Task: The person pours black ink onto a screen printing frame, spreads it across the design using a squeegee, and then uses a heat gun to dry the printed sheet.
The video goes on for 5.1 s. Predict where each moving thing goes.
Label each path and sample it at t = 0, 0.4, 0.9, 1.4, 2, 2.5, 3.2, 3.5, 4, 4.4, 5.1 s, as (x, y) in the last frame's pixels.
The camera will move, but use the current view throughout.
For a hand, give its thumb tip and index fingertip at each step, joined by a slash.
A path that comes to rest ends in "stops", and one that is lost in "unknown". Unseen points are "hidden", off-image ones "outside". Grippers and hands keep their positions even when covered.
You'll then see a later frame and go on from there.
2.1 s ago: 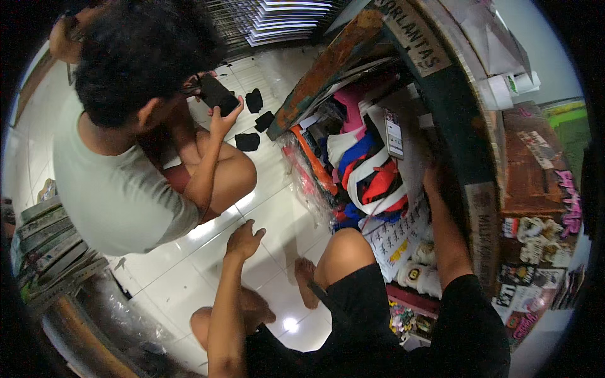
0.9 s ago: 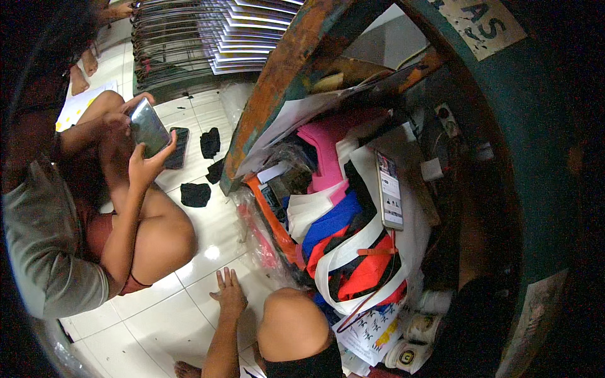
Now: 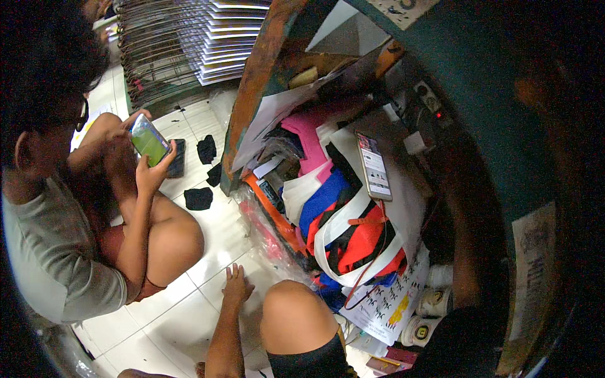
teal heat gun: hidden hidden hidden hidden (358, 351) outside hidden hidden hidden hidden hidden
left hand: (252, 287)/(239, 265) (252, 287)/(240, 265) (242, 291)/(232, 275) (237, 300)/(228, 278) (259, 330)/(241, 315) outside unknown
right hand: (449, 168)/(453, 163) (463, 200)/(461, 194) (317, 355)/(321, 349) (362, 325)/(370, 323) (361, 365)/(363, 367) unknown

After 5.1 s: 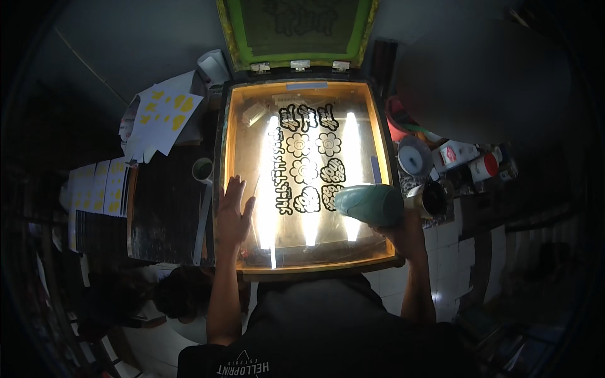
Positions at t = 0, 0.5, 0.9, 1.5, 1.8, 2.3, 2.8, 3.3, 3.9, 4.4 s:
teal heat gun: (372, 205) (376, 188) (374, 185) (388, 185) (388, 187) (379, 190) (378, 182) (374, 165) (369, 117) (363, 91)
white sheet with yellow prints: (164, 114) (164, 114) (164, 114) (162, 110) (161, 112) (192, 177) (209, 188) stops
left hand: (252, 198)/(243, 180) (250, 196)/(247, 181) (209, 182)/(211, 171) (161, 134)/(166, 132) (142, 138)/(143, 137) (167, 229)/(165, 220) (189, 235)/(181, 228) (202, 236)/(188, 229) stops
right hand: (376, 223)/(378, 214) (374, 211)/(377, 205) (376, 207)/(380, 197) (385, 203)/(388, 200) (379, 208)/(383, 202) (376, 207)/(381, 213) (373, 203)/(377, 200) (373, 188)/(377, 185) (368, 137)/(372, 138) (359, 109)/(365, 113)

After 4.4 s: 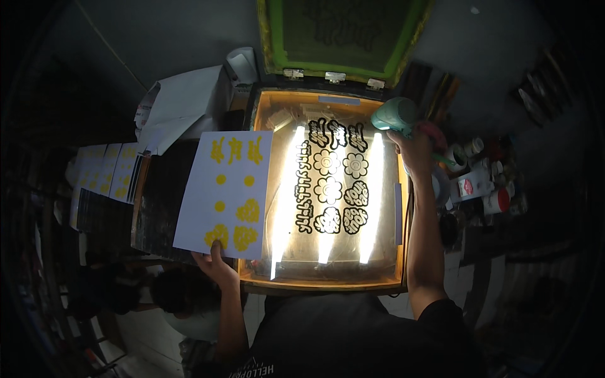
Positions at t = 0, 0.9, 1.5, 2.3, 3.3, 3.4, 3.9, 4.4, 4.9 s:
teal heat gun: (396, 115) (317, 100) (319, 104) (323, 176) (330, 215) (327, 216) (331, 212) (349, 220) (342, 226)
right hand: (390, 134)/(395, 138) (318, 121)/(325, 116) (320, 124)/(327, 124) (325, 202)/(329, 192) (334, 235)/(341, 225) (332, 236)/(339, 226) (333, 236)/(341, 225) (351, 243)/(358, 230) (346, 246)/(352, 233)

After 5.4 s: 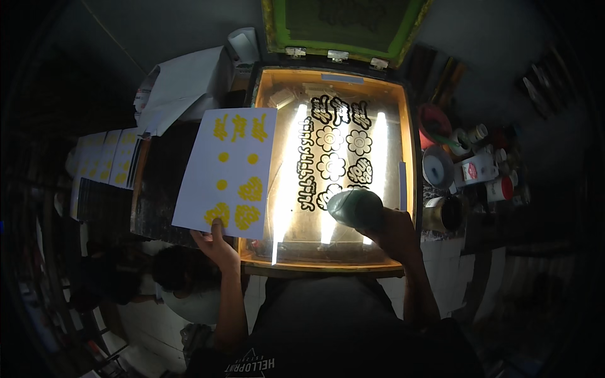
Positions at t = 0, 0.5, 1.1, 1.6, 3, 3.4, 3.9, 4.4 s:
teal heat gun: (357, 209) (394, 215) (389, 198) (381, 184) (327, 201) (323, 130) (316, 80) (377, 90)
right hand: (358, 229)/(369, 218) (395, 231)/(401, 224) (389, 218)/(395, 208) (383, 205)/(389, 199) (335, 217)/(342, 208) (326, 154)/(331, 146) (317, 98)/(327, 101) (369, 107)/(373, 107)

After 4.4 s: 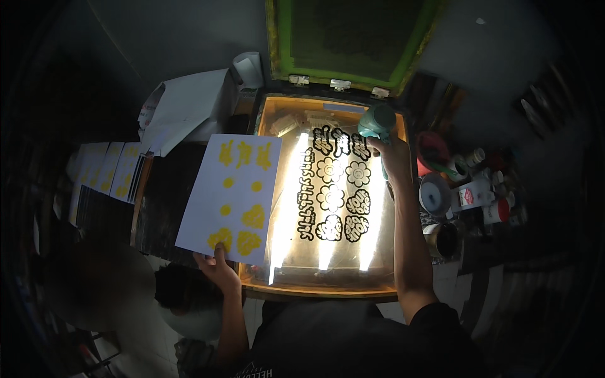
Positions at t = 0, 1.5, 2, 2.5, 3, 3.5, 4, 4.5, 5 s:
teal heat gun: (378, 121) (391, 129) (393, 185) (391, 235) (369, 262) (382, 260) (391, 253) (376, 246) (351, 239)
right hand: (370, 138)/(374, 138) (384, 143)/(386, 147) (387, 206)/(389, 208) (390, 257)/(392, 250) (367, 281)/(377, 274) (371, 281)/(380, 276) (381, 270)/(386, 262) (370, 263)/(377, 258) (346, 258)/(354, 249)

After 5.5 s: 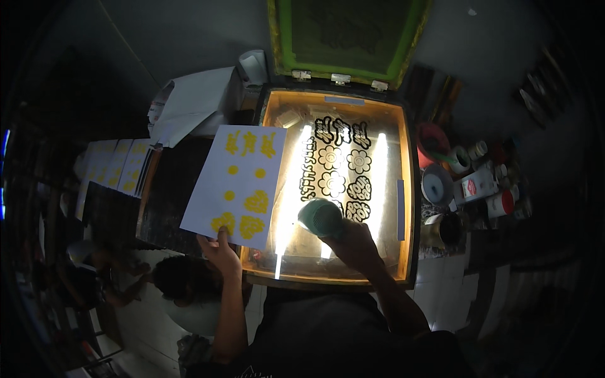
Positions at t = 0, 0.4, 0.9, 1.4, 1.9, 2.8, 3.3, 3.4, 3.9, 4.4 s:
teal heat gun: (321, 217) (323, 182) (324, 127) (340, 107) (384, 117) (381, 178) (385, 222) (386, 229) (371, 237) (355, 232)
right hand: (320, 236)/(329, 229) (321, 202)/(330, 200) (320, 146)/(327, 143) (332, 124)/(339, 122) (375, 130)/(384, 132) (373, 195)/(379, 197) (378, 239)/(383, 241) (378, 245)/(384, 246) (363, 256)/(369, 251) (347, 250)/(355, 242)

